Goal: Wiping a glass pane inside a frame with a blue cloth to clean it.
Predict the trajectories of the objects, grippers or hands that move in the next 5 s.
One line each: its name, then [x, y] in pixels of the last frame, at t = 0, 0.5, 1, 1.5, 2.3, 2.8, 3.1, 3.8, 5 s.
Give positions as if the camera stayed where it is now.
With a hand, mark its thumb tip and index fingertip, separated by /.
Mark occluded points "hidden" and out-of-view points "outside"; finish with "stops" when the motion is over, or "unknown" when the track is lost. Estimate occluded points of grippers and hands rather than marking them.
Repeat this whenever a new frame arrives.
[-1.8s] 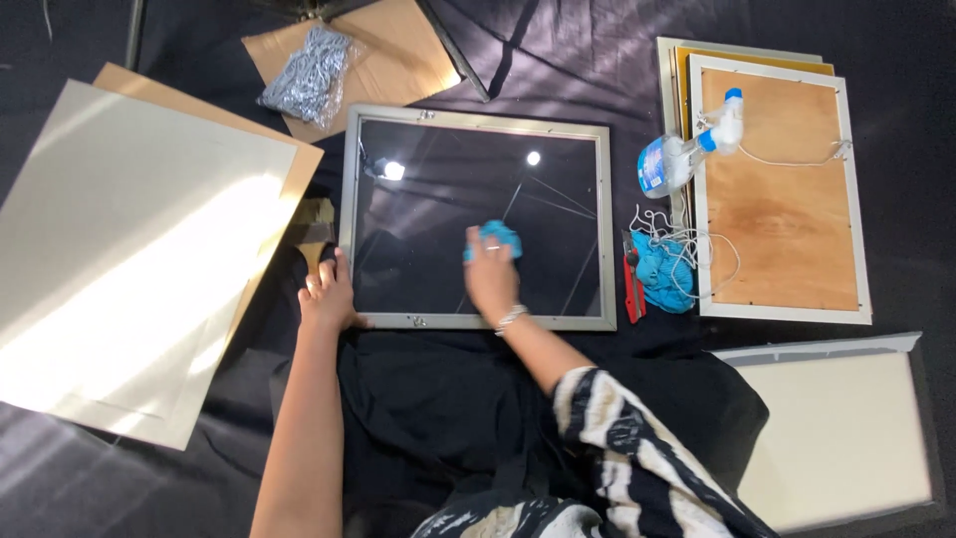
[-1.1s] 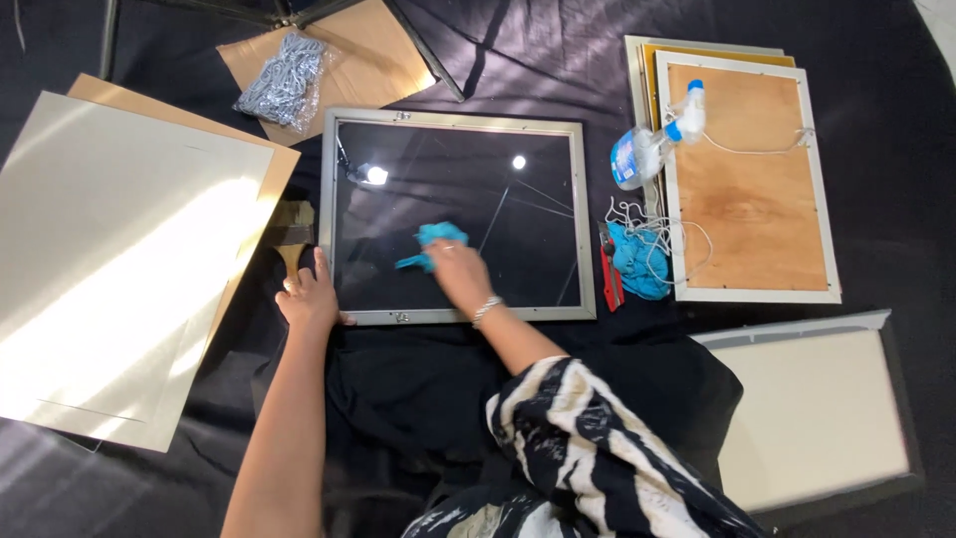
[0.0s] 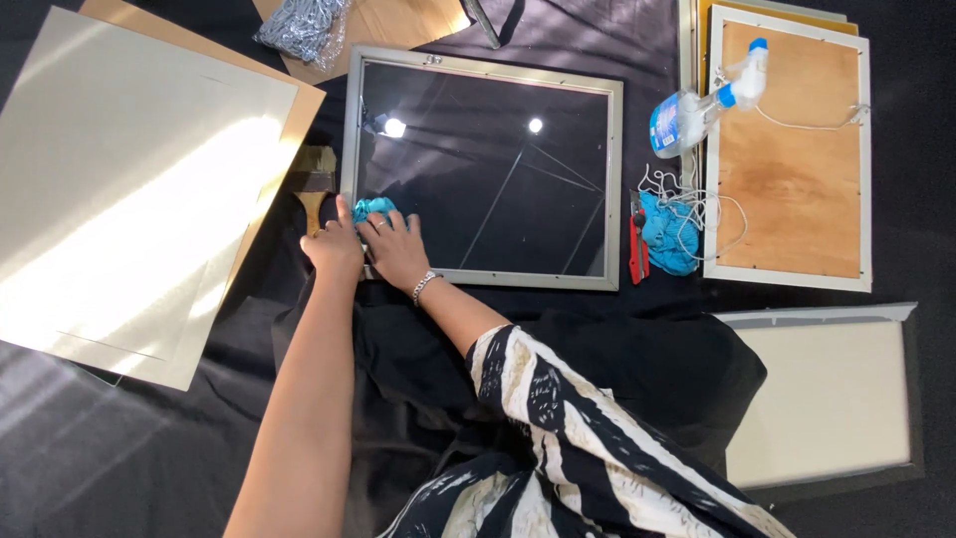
blue cleaning cloth: [373, 211] [578, 231] [489, 222] [378, 221] [587, 253] [487, 237] [374, 237] [378, 135] [369, 218]
left hand: [351, 264]/[337, 201] [359, 279]/[339, 199] [363, 265]/[345, 193] [353, 238]/[345, 186] [355, 273]/[337, 194] [363, 283]/[344, 197] [347, 262]/[339, 200] [354, 289]/[334, 198] [349, 286]/[332, 200]
right hand: [370, 248]/[362, 224] [584, 248]/[581, 226] [487, 245]/[487, 217] [384, 246]/[375, 237] [603, 265]/[592, 263] [488, 246]/[478, 239] [376, 254]/[364, 246] [391, 141]/[383, 125] [384, 243]/[368, 231]

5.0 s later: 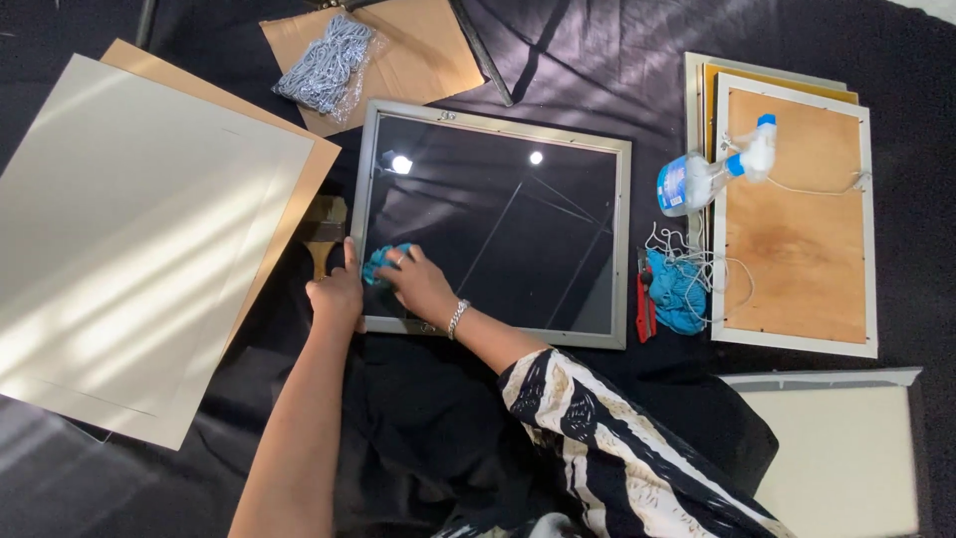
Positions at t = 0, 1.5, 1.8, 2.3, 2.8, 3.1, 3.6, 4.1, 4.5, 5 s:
blue cleaning cloth: [384, 263] [446, 293] [482, 166] [488, 191] [488, 289] [508, 172] [519, 178] [515, 292] [544, 166] [544, 183]
left hand: [359, 329]/[347, 242] [357, 329]/[346, 246] [359, 331]/[347, 243] [357, 333]/[344, 242] [348, 298]/[342, 243] [351, 297]/[344, 244] [355, 324]/[342, 243] [356, 331]/[345, 243] [364, 336]/[349, 247] [360, 329]/[349, 242]
right hand: [398, 288]/[383, 276] [458, 294]/[450, 288] [494, 176]/[488, 162] [487, 217]/[483, 198] [497, 300]/[490, 296] [521, 185]/[519, 175] [529, 202]/[524, 189] [536, 301]/[525, 293] [558, 178]/[556, 171] [551, 210]/[548, 196]

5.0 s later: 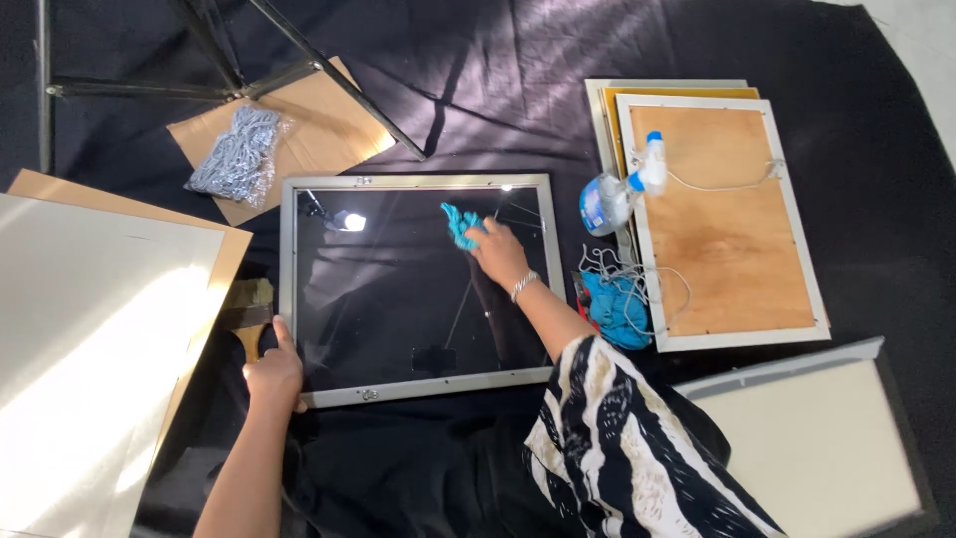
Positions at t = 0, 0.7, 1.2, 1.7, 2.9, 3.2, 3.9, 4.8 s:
blue cleaning cloth: [462, 226] [472, 329] [464, 255] [476, 194] [479, 200] [486, 217] [501, 288] [505, 257]
left hand: [299, 409]/[275, 321] [274, 310]/[262, 313] [286, 305]/[276, 294] stops
right hand: [474, 250]/[469, 237] [493, 349]/[466, 337] [477, 266]/[474, 261] [492, 206]/[483, 198] [504, 203]/[497, 192] [503, 240]/[496, 223] [521, 294]/[511, 288] [520, 275]/[512, 269]

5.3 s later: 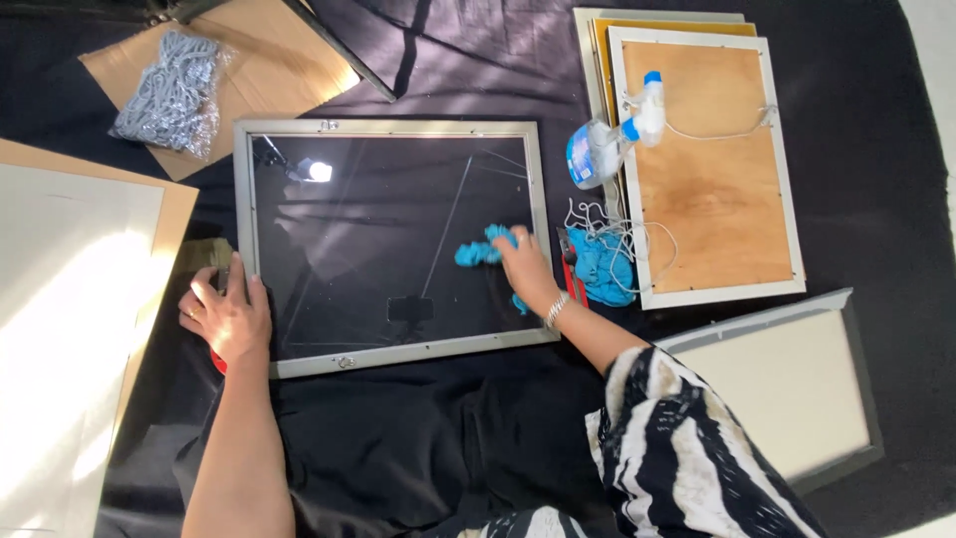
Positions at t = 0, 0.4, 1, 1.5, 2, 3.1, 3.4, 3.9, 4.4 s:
blue cleaning cloth: [488, 250] [480, 144] [331, 174] [427, 211] [413, 224] [520, 243] [388, 255] [305, 319] [492, 293]
left hand: [253, 276]/[240, 257] [248, 281]/[235, 265] [246, 278]/[234, 262] [246, 283]/[238, 263] [256, 278]/[243, 260] [258, 341]/[254, 301] [288, 370]/[253, 308] stops
right hand: [504, 252]/[496, 245] [497, 151]/[495, 141] [300, 183]/[302, 165] [440, 227]/[430, 219] [395, 251]/[401, 232] [503, 267]/[512, 248] [361, 286]/[367, 265] [333, 326]/[328, 331] [510, 302]/[499, 297]

